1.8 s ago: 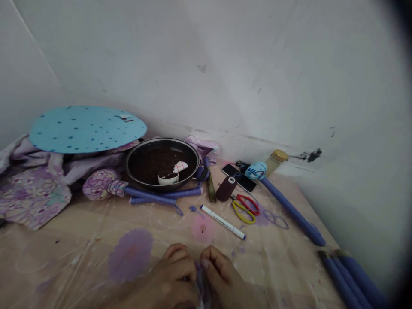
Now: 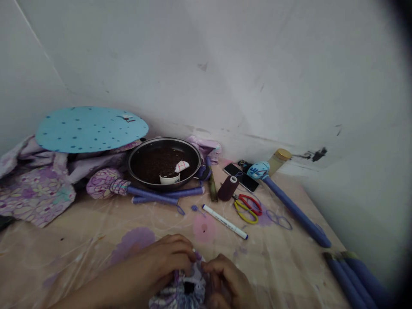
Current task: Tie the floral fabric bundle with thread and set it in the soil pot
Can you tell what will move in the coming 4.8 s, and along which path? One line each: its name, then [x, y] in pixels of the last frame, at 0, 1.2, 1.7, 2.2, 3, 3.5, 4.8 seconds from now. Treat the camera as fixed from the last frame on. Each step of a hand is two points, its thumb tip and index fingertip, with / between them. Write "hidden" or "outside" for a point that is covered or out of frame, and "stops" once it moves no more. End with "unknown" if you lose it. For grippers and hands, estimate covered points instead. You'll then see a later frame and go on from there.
gathered purple floral fabric bundle: [184, 287] [190, 271] [191, 271] [190, 275] [192, 271] [190, 270] [194, 273]
left hand: [173, 273]/[199, 289] [175, 281]/[185, 259] [176, 270]/[190, 263] [182, 279]/[194, 256] [177, 277]/[186, 262] [177, 270]/[187, 265] [182, 279]/[198, 270]

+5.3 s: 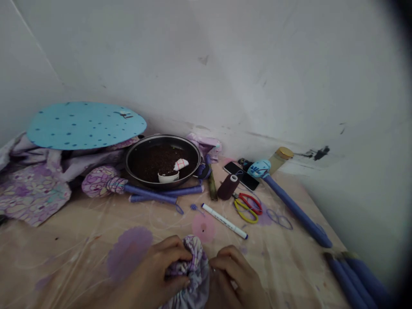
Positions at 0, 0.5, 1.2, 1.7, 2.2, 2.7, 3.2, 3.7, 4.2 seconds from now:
right hand: [221, 269]/[208, 270] [211, 283]/[201, 284] [209, 283]/[201, 288] [216, 282]/[209, 288] [210, 283]/[211, 289] [206, 282]/[204, 289] [211, 279]/[204, 285] [210, 281]/[199, 280] [209, 280]/[199, 284]

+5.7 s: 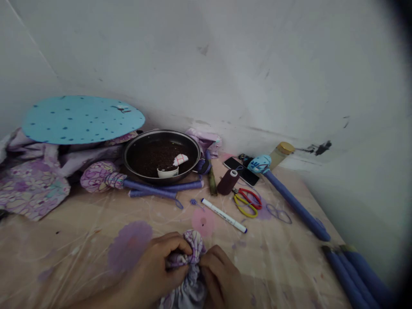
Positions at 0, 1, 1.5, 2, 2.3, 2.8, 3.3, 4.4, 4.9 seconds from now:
gathered purple floral fabric bundle: [191, 270] [191, 272] [192, 273] [186, 275] [186, 276] [194, 279] [192, 275] [198, 264] [199, 264]
left hand: [180, 268]/[190, 262] [181, 267]/[191, 261] [185, 269]/[191, 261] [179, 275]/[194, 267] [180, 277]/[195, 270] [187, 275]/[195, 269] [191, 263]/[196, 260] [182, 289]/[196, 266] [185, 298]/[201, 280]
right hand: [205, 268]/[195, 273] [206, 264]/[197, 273] [202, 268]/[201, 268] [194, 279]/[187, 268] [201, 268]/[197, 266] [247, 241]/[242, 246] [244, 235]/[237, 240] [235, 258]/[230, 265] unknown

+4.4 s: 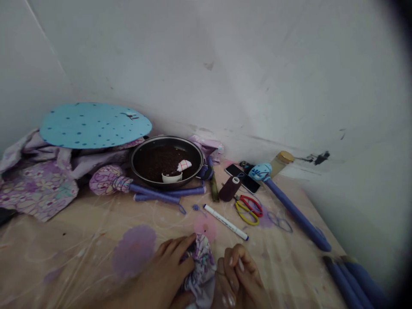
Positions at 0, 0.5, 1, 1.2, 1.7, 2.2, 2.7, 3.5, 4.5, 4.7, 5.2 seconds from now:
left hand: [185, 295]/[199, 272] [189, 302]/[205, 285] [190, 294]/[199, 286] [191, 293]/[199, 283] [192, 291]/[198, 282] [190, 289]/[197, 282] [191, 286]/[197, 281] [190, 285]/[194, 279] [185, 283]/[197, 276] stops

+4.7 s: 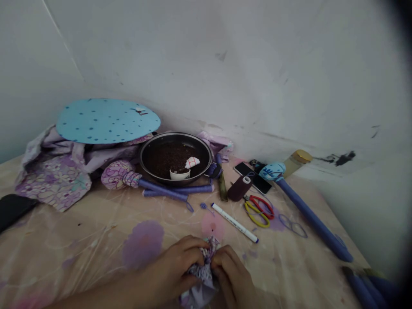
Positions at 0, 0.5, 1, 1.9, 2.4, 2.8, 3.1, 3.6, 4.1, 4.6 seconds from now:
left hand: [191, 277]/[206, 276] [192, 280]/[205, 277] [193, 275]/[206, 274] [193, 281]/[206, 270] [195, 279]/[205, 272] [196, 280]/[203, 274] [198, 281]/[200, 274] [200, 278]/[197, 274] [204, 277]/[195, 270] [196, 280]/[198, 278]
right hand: [217, 264]/[213, 276] [218, 267]/[209, 276] [216, 263]/[213, 269] [219, 266]/[212, 277] [218, 272]/[212, 275] [220, 273]/[211, 277] [220, 272]/[210, 278] [221, 271]/[214, 277] [219, 275]/[212, 275] [210, 280]/[209, 281]

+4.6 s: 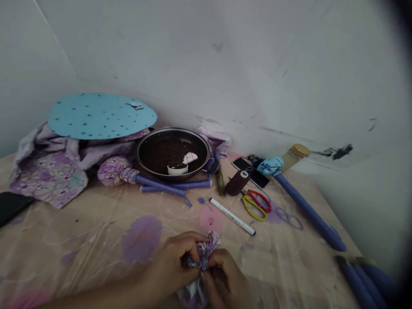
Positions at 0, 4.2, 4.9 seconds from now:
left hand: [193, 271]/[196, 269] [176, 254]/[197, 231] [186, 264]/[206, 228]
right hand: [208, 271]/[207, 272] [231, 267]/[220, 272] [232, 246]/[224, 252]

